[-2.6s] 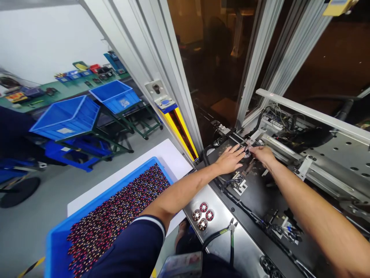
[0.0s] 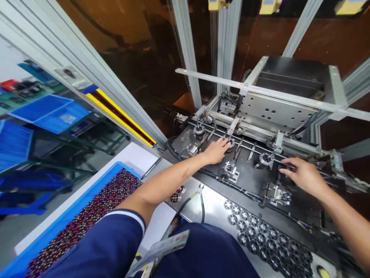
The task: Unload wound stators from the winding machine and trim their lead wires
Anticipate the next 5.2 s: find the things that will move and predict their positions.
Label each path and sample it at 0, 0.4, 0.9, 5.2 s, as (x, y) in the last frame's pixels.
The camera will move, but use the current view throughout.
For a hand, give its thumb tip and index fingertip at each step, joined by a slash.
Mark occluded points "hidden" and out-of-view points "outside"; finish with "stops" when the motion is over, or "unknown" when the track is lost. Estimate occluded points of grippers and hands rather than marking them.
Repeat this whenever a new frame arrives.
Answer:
left hand: (222, 156)/(231, 145) (247, 163)/(250, 152) (265, 177)/(268, 161) (165, 196)/(167, 185)
right hand: (280, 169)/(283, 167) (272, 163)/(275, 163) (270, 150)/(272, 152) unknown

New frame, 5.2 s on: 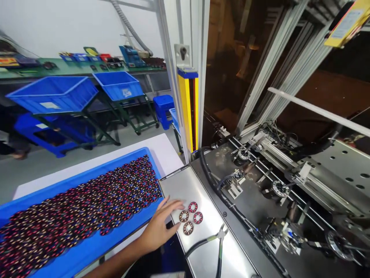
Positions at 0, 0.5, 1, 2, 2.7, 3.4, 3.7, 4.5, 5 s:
copper-wound stator: (184, 216) (180, 212) outside outside outside outside outside outside outside
left hand: (176, 221)/(184, 206) (180, 215)/(177, 199) outside outside outside outside outside unknown

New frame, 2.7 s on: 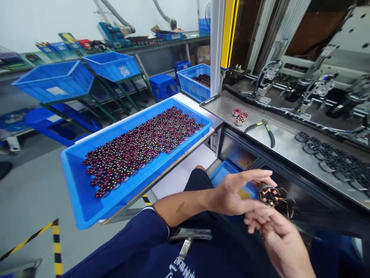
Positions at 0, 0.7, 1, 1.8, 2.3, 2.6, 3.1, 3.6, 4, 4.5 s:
copper-wound stator: (269, 196) (275, 197) (271, 203) (275, 205) (269, 203) (270, 214) (271, 215) (269, 212) (272, 218) (268, 211)
left hand: (266, 212)/(271, 173) (274, 212)/(280, 174) (275, 230)/(276, 178) (277, 226)/(286, 197) (277, 229)/(277, 196) (279, 235)/(284, 211) (280, 238)/(281, 210) (277, 234)/(280, 207) (280, 242)/(287, 215) (276, 236)/(280, 207)
right hand: (266, 224)/(257, 216) (301, 215)/(279, 212) (284, 210)/(283, 231) (280, 217)/(284, 223) (281, 217)/(277, 220) (279, 221)/(284, 219) (278, 222)/(284, 222) (287, 230)/(304, 220) (287, 225)/(288, 228) (276, 225)/(278, 226)

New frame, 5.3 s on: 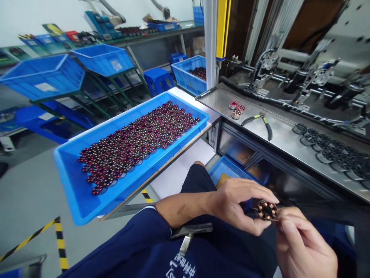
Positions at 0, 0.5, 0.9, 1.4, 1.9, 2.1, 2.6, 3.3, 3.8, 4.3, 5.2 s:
copper-wound stator: (267, 210) (267, 210) (272, 209) (282, 222) (288, 220) (286, 218) (283, 212) (289, 220) (293, 222) (286, 222) (285, 221)
left hand: (269, 223)/(278, 204) (269, 230)/(280, 205) (277, 231)/(284, 205) (296, 251)/(290, 223) (300, 268)/(301, 213) (299, 257)/(296, 210) (291, 260)/(289, 205) (283, 240)/(272, 205) (292, 250)/(286, 218) (284, 250)/(292, 216) (277, 225)/(290, 224)
right hand: (279, 221)/(281, 227) (278, 222)/(281, 226) (278, 226)/(288, 224) (282, 238)/(289, 241) (294, 230)/(293, 240) (295, 229)/(294, 234) (296, 223)/(296, 227) (302, 224)/(302, 232) (306, 234)/(305, 238) (282, 215)/(279, 212) (303, 234)/(295, 232)

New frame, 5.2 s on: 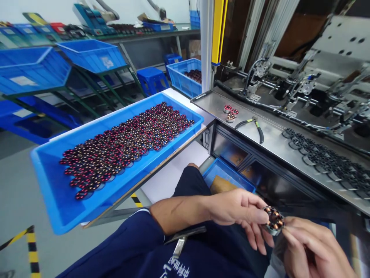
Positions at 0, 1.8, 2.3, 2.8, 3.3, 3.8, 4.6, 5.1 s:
copper-wound stator: (273, 220) (273, 219) (273, 213) (280, 216) (278, 215) (272, 198) (285, 217) (271, 209)
left hand: (265, 224)/(278, 223) (262, 208)/(274, 201) (265, 234)/(271, 200) (269, 222)/(285, 218) (276, 244)/(273, 206) (271, 216)/(267, 192) (280, 255)/(285, 204) (278, 240)/(282, 203)

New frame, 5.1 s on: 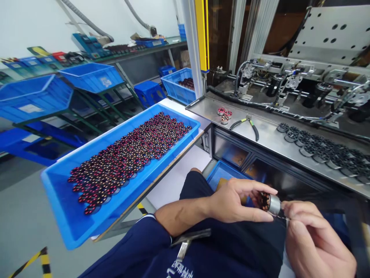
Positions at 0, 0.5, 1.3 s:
copper-wound stator: (269, 202) (266, 207) (241, 206)
left hand: (276, 230)/(279, 195) (267, 221)/(284, 205) (245, 215)/(258, 207)

